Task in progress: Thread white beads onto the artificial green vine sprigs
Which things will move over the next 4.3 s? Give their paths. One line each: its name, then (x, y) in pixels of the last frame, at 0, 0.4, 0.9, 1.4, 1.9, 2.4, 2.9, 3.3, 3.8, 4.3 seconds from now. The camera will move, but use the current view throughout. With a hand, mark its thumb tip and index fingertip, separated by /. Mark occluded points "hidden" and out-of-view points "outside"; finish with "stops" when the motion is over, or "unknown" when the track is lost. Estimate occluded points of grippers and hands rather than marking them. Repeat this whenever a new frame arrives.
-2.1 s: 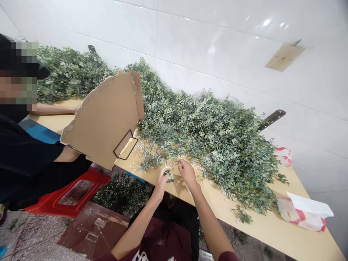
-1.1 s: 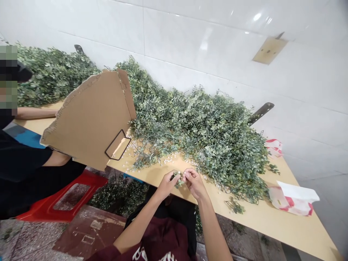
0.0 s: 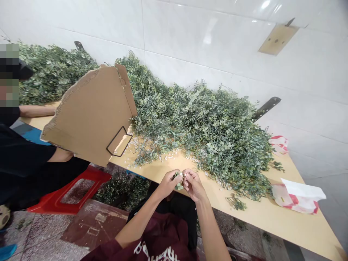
artificial green vine sprig: (179, 181) (179, 181) (181, 185) (182, 185) (172, 179) (155, 173) (156, 172) (166, 179) (173, 178) (174, 177)
small white bead: (183, 174) (182, 174) (184, 177) (185, 177) (174, 174) hidden hidden hidden hidden hidden
small white bead: hidden hidden hidden hidden hidden hidden (169, 177) (176, 184) (182, 177) (182, 177)
left hand: (183, 174)/(181, 182) (183, 175)/(180, 182) (185, 178)/(185, 185) (185, 179)/(184, 185) (174, 174)/(173, 180) (155, 165)/(155, 171) (157, 165)/(157, 172) (169, 176)/(170, 173) (178, 178)/(179, 176) (179, 177)/(178, 178)
right hand: (186, 174)/(185, 176) (185, 173)/(184, 176) (187, 177)/(187, 180) (187, 178)/(187, 181) (176, 175)/(176, 175) (172, 159)/(173, 155) (168, 177)/(169, 179) (177, 186)/(176, 187) (185, 179)/(184, 175) (184, 177)/(183, 178)

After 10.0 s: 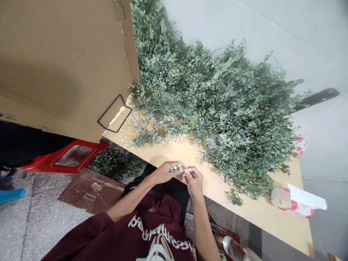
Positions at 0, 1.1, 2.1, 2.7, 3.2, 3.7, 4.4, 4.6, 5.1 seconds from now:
artificial green vine sprig: (175, 169) (175, 168) (154, 180) hidden hidden hidden hidden hidden hidden
artificial green vine sprig: hidden hidden hidden hidden hidden (255, 137) (255, 158) (193, 171) (177, 177)
left hand: (183, 171)/(181, 175) (182, 169)/(178, 173) (157, 183)/(157, 178) (158, 168)/(158, 168) (168, 157)/(170, 155) (165, 156)/(168, 153) (178, 164)/(180, 153) (192, 181)/(194, 164) (178, 168)/(179, 172)
right hand: (186, 171)/(185, 172) (185, 169)/(184, 172) (190, 173)/(183, 173) (189, 173)/(182, 172) (264, 138)/(258, 132) (252, 128)/(253, 132) (279, 156)/(270, 166) (203, 168)/(200, 175) (188, 175)/(185, 169)

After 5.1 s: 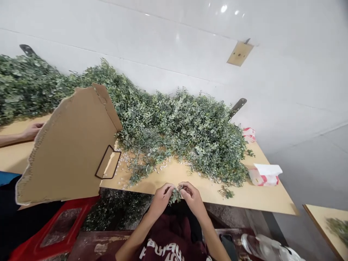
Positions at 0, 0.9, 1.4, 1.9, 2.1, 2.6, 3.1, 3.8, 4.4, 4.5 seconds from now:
artificial green vine sprig: (175, 195) (173, 205) (189, 198) (195, 199) (195, 199) (188, 196) (187, 194) (186, 192) stops
small white bead: hidden hidden hidden hidden (168, 171) (168, 176) (177, 178) stops
left hand: (173, 187)/(175, 190) (176, 194)/(175, 194) (162, 174)/(163, 171) (164, 170)/(163, 171) (169, 172)/(168, 173) (173, 175)/(172, 178) (177, 178)/(176, 177) stops
right hand: (181, 189)/(179, 186) (176, 200)/(174, 202) (189, 190)/(184, 185) (193, 186)/(191, 189) (192, 186)/(187, 182) (189, 184)/(188, 186) (183, 183)/(183, 178) (184, 180)/(184, 177) (183, 180)/(182, 182) (183, 181)/(182, 181)

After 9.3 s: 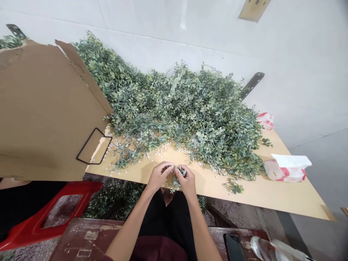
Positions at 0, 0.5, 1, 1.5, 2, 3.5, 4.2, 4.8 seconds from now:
left hand: (172, 168)/(174, 165) (173, 169)/(174, 169) (173, 170)/(173, 170) (173, 170)/(174, 170) (173, 171)/(174, 171) (173, 170)/(173, 170) (170, 167)/(170, 170) (181, 188)/(184, 174)
right hand: (176, 170)/(175, 170) (177, 170)/(176, 172) (177, 170)/(177, 172) (178, 170)/(177, 172) (177, 171)/(176, 173) (177, 169)/(176, 173) (176, 170)/(174, 175) (194, 161)/(186, 161)

